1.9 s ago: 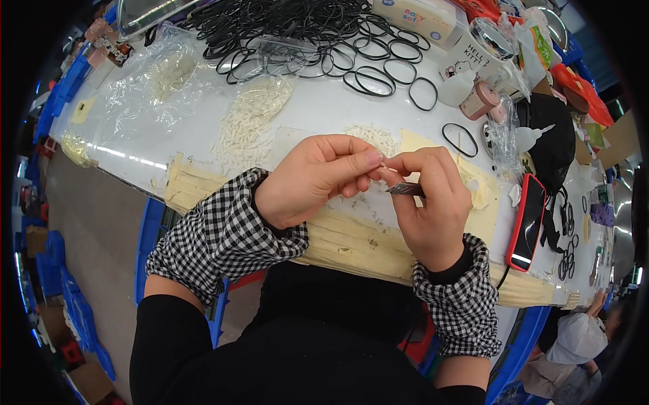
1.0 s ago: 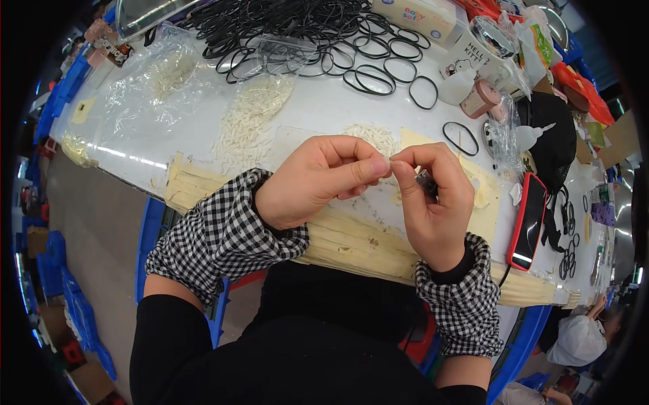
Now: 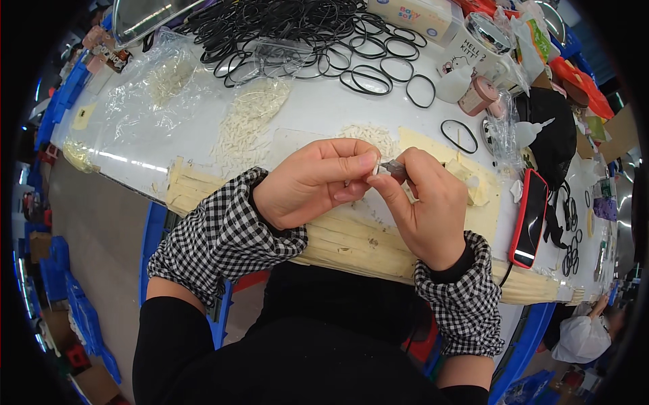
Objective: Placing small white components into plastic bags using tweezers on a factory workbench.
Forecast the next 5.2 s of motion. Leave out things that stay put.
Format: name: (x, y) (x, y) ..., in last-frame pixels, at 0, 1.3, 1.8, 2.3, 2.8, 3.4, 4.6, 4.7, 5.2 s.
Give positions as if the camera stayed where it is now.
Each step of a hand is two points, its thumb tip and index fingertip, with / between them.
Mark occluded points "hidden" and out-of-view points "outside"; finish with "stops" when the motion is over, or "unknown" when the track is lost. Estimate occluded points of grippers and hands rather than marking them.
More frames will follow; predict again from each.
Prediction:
small metal blade tool: (396, 170) (393, 177) (385, 182) (411, 171) (396, 170) (391, 172) (383, 177) (378, 179) (404, 162)
handful of small white components: hidden hidden (329, 153) (338, 166) (348, 181) (347, 184) (325, 151) (323, 149) (334, 162)
left hand: (365, 152)/(378, 167) (366, 154)/(373, 169) (328, 124)/(335, 127) (365, 148)/(372, 160) (363, 144)/(375, 168) (364, 148)/(377, 170) (333, 121)/(341, 125) (328, 120)/(340, 122) (362, 141)/(371, 149)
right hand: (368, 179)/(401, 179) (369, 183)/(401, 185) (378, 189)/(383, 179) (380, 172)/(396, 166) (368, 178)/(396, 178) (367, 179)/(397, 183) (375, 184)/(385, 176) (371, 187)/(380, 177) (386, 166)/(395, 158)

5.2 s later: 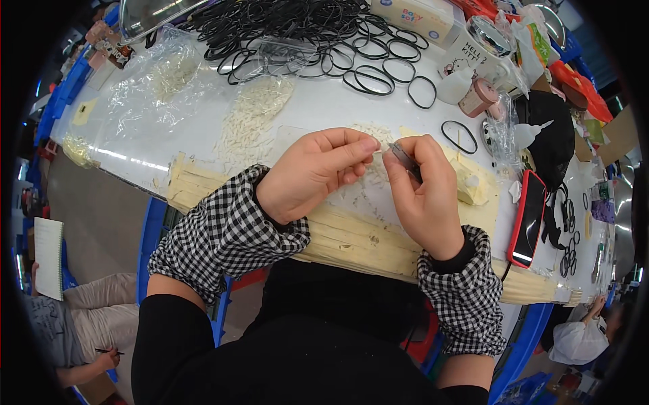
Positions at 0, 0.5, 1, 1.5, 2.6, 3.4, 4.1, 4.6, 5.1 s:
small metal blade tool: (406, 160) (401, 159) (394, 165) (393, 166) (394, 165) (370, 181) (420, 162) (404, 161) (394, 166)
handful of small white components: (337, 159) (348, 173) (348, 178) hidden hidden (329, 143) (340, 160) (350, 174) (351, 179)
left hand: (365, 139)/(373, 147) (364, 140)/(374, 159) (367, 144)/(376, 165) (367, 146)/(377, 165) (369, 146)/(374, 167) (331, 116)/(342, 118) (382, 152)/(388, 157) (369, 142)/(382, 159) (371, 144)/(386, 164)
right hand: (388, 164)/(397, 156) (374, 170)/(395, 166) (372, 173)/(399, 177) (371, 174)/(398, 180) (372, 173)/(398, 181) (368, 188)/(370, 178) (396, 157)/(403, 156) (376, 173)/(397, 168) (371, 176)/(397, 182)

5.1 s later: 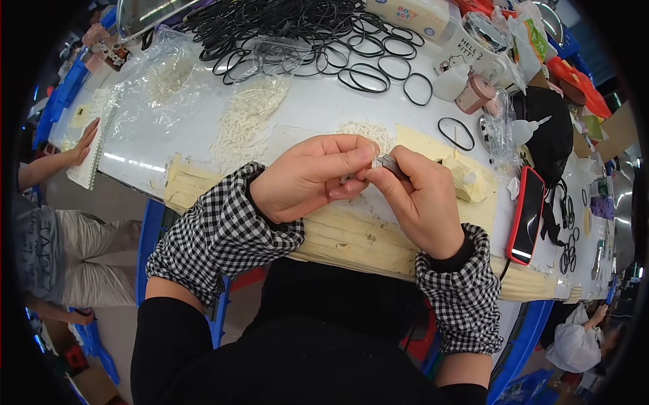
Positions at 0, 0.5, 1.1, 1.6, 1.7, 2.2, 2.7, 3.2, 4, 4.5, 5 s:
small metal blade tool: (389, 164) (388, 168) (389, 165) (394, 170) (389, 173) (398, 160) (417, 167) (425, 176) (401, 175) (406, 178) (393, 161)
handful of small white components: (346, 178) (343, 179) (342, 180) (322, 144) (321, 140) hidden hidden hidden hidden hidden hidden
left hand: (365, 143)/(381, 162) (365, 146)/(376, 164) (362, 147)/(372, 166) (329, 116)/(339, 121) (326, 113)/(337, 116) (361, 142)/(369, 153) (370, 157)/(384, 170) (367, 143)/(380, 156) (362, 139)/(368, 142) (363, 142)/(373, 164) (360, 138)/(369, 158)
right hand: (366, 175)/(393, 181) (366, 178)/(390, 184) (368, 177)/(393, 183) (384, 176)/(394, 170) (384, 181)/(390, 174) (388, 166)/(395, 156) (384, 159)/(391, 160) (383, 165)/(387, 149) (381, 172)/(385, 156) (383, 178)/(388, 155) (367, 172)/(392, 167)

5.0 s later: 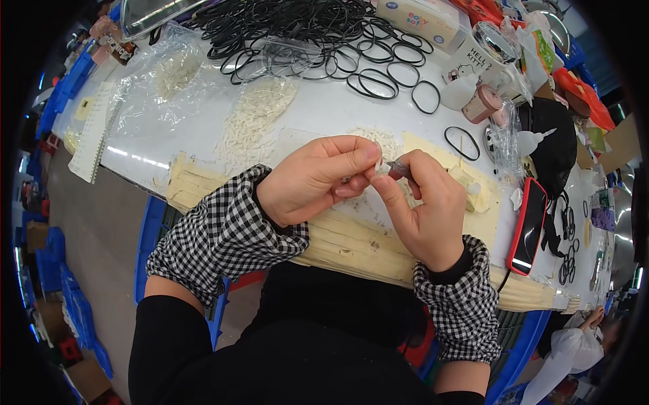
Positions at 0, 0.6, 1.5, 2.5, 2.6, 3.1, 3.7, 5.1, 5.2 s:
handful of small white components: hidden hidden hidden hidden hidden (333, 154) (349, 186) hidden hidden
left hand: (367, 145)/(375, 165) (372, 152)/(374, 170) (371, 152)/(375, 169) (374, 153)/(376, 172) (374, 153)/(376, 172) (349, 122)/(354, 130) (372, 151)/(383, 171) (370, 150)/(371, 169) (371, 150)/(372, 169)
right hand: (373, 179)/(398, 175) (372, 180)/(401, 188) (372, 181)/(400, 189) (371, 183)/(400, 189) (371, 183)/(401, 188) (382, 180)/(393, 175) (397, 173)/(399, 162) (374, 177)/(405, 184) (374, 176)/(405, 184)

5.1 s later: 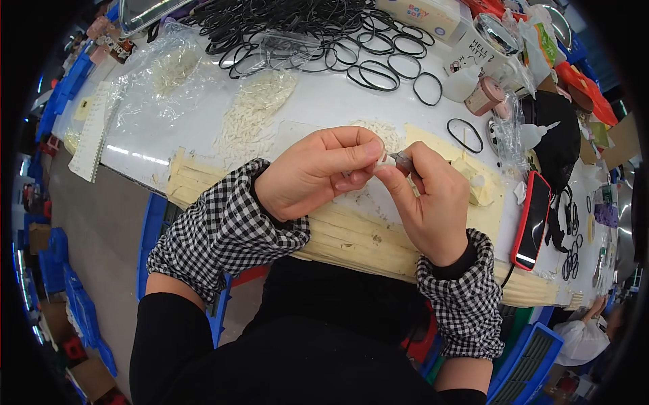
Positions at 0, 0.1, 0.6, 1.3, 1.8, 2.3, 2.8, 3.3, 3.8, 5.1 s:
small metal blade tool: (403, 161) (401, 161) (399, 162) (400, 163) (411, 169) (404, 173) (405, 160) (401, 161) (401, 161) (375, 171)
handful of small white components: hidden hidden hidden hidden (341, 149) (345, 168) hidden hidden hidden (327, 141)
left hand: (372, 142)/(373, 161) (373, 142)/(374, 161) (372, 143)/(373, 161) (373, 143)/(374, 162) (337, 119)/(352, 129) (368, 135)/(379, 153) (368, 137)/(381, 150) (370, 142)/(381, 154) unknown
right hand: (376, 170)/(408, 177) (376, 169)/(407, 176) (376, 168)/(407, 178) (375, 169)/(405, 178) (397, 171)/(408, 167) (401, 177)/(399, 160) (382, 170)/(400, 166) (379, 168)/(407, 174) (380, 167)/(405, 174) (382, 176)/(382, 168)

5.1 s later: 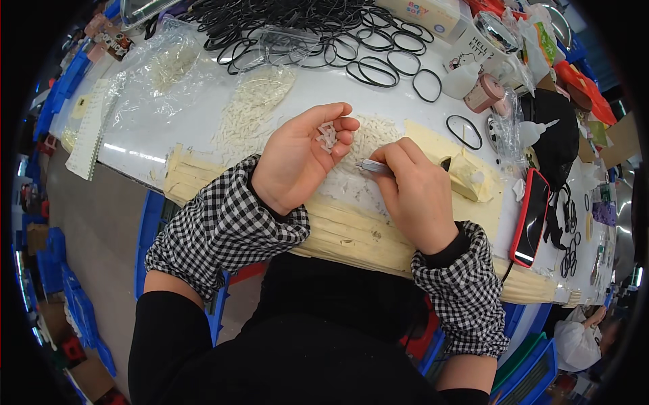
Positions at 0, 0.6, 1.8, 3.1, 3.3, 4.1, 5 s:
small metal blade tool: (375, 167) (429, 164) (400, 156) (406, 158) (399, 158) (398, 161) (358, 179)
handful of small white components: (327, 137) (346, 170) hidden (349, 172) (348, 173) (348, 174) (324, 132)
left hand: (333, 107)/(347, 112) (374, 134)/(380, 158) (371, 133)/(387, 148) (373, 136)/(386, 159) (371, 134)/(387, 157) (373, 135)/(384, 161) (334, 103)/(348, 109)
right hand: (382, 172)/(381, 164) (392, 153)/(398, 149) (379, 160)/(404, 167) (376, 167)/(401, 161) (374, 165)/(405, 165) (375, 166)/(402, 171) (369, 179)/(371, 170)

